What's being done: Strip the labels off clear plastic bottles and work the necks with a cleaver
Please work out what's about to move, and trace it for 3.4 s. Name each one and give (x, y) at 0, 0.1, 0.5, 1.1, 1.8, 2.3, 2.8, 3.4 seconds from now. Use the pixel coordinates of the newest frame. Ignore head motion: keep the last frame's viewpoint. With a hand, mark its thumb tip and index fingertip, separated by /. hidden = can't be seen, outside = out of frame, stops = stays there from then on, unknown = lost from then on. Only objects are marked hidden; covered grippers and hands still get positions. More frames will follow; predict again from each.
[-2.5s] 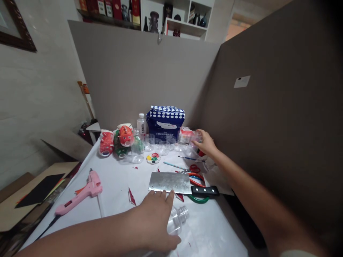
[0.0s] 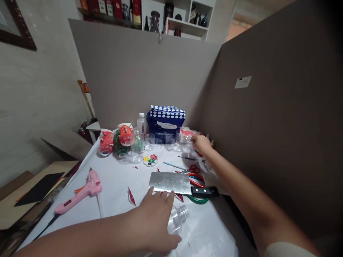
clear plastic bottle piece: (161, 144) (161, 144) (161, 144) (161, 144) (157, 145) (171, 139) (195, 133) (198, 129)

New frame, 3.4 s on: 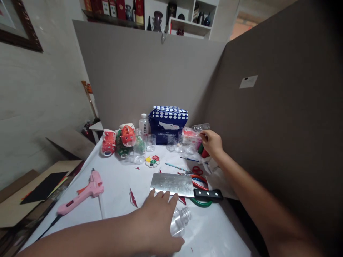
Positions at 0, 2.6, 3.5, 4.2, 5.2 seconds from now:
steel cleaver with black handle: (181, 186) (181, 186) (177, 195) (182, 213) (184, 213)
clear uncapped plastic bottle: (168, 228) (164, 235) (160, 241) (154, 243) (149, 227)
green-handled scissors: (199, 202) (199, 202) (191, 186) (189, 180) (200, 174)
large red-handled scissors: (198, 183) (198, 183) (191, 176) (193, 177) (204, 170)
left hand: (184, 244)/(179, 194) (184, 243)/(175, 193) (179, 255)/(165, 214) outside/(164, 219) (174, 225)/(163, 202)
right hand: (198, 136)/(199, 132) (202, 174)/(203, 169) (205, 194)/(197, 184) (192, 187)/(189, 175) (195, 240)/(192, 222)

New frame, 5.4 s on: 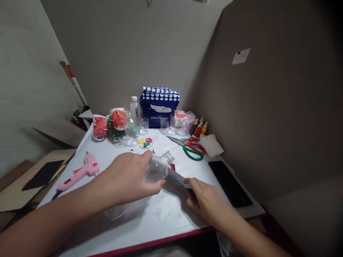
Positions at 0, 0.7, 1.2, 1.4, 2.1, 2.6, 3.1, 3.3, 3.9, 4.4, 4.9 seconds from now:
steel cleaver with black handle: (174, 180) (181, 172) (177, 170) (176, 169) (176, 169) (173, 166) (175, 164) (174, 168) (175, 167) (174, 169) (167, 175)
clear uncapped plastic bottle: (139, 184) (146, 193) (147, 191) stops
left hand: (161, 180)/(148, 167) (167, 189)/(156, 179) (169, 185)/(157, 178) (168, 185)/(156, 177) (168, 184)/(157, 175) (165, 187)/(157, 176) (165, 187)/(155, 179) (165, 186)/(155, 180) (165, 186)/(156, 177) (164, 186)/(156, 175) (165, 182)/(162, 177)
right hand: (192, 194)/(184, 184) (199, 190)/(199, 194) (199, 194)/(187, 167) (200, 194)/(183, 168) (197, 188)/(181, 164) (193, 178)/(179, 158) (195, 180)/(181, 159) (196, 184)/(180, 162) (198, 186)/(180, 162) (198, 190)/(179, 163) (190, 210)/(169, 180)

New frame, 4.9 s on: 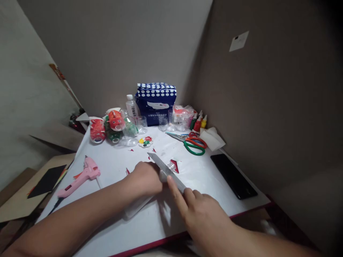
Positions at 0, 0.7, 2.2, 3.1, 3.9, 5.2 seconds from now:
steel cleaver with black handle: (169, 173) (178, 164) (177, 166) (171, 159) (167, 158) (161, 152)
left hand: (168, 180)/(165, 175) (171, 181)/(158, 174) stops
right hand: (196, 206)/(171, 178) (202, 184)/(186, 159) (206, 191)/(184, 163) (195, 179)/(175, 156) (190, 177)/(173, 156) (182, 168)/(165, 148)

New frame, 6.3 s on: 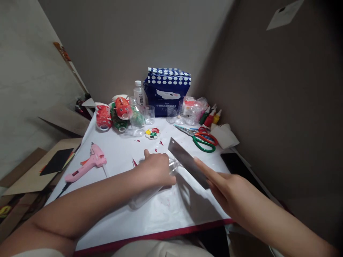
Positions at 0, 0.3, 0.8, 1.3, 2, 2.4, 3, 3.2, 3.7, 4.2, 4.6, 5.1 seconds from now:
steel cleaver with black handle: (190, 163) (174, 146) (178, 149) (190, 165) (188, 159) (181, 155) (175, 149) (188, 163) (177, 151) (172, 143) (190, 163) (184, 157)
right hand: (215, 184)/(194, 158) (194, 164)/(180, 143) (195, 161)/(183, 141) (214, 184)/(196, 159) (206, 171)/(194, 149) (205, 176)/(190, 152) (199, 171)/(182, 148) (213, 186)/(192, 158) (200, 172)/(182, 148) (189, 160)/(176, 138) (214, 184)/(193, 156) (208, 179)/(188, 153)

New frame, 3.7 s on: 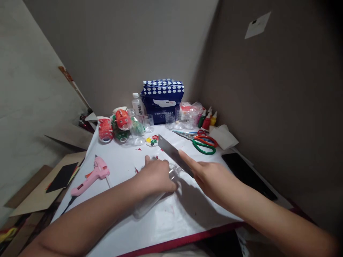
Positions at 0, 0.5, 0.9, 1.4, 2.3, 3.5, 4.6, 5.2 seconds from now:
steel cleaver with black handle: (176, 156) (171, 149) (190, 167) (184, 162) (182, 160) (194, 169) (180, 157) (175, 153)
right hand: (201, 176)/(181, 153) (189, 164)/(174, 144) (216, 187)/(193, 160) (209, 182)/(187, 157) (204, 175)/(186, 153) (217, 185)/(198, 160) (203, 174)/(185, 151) (197, 171)/(181, 149)

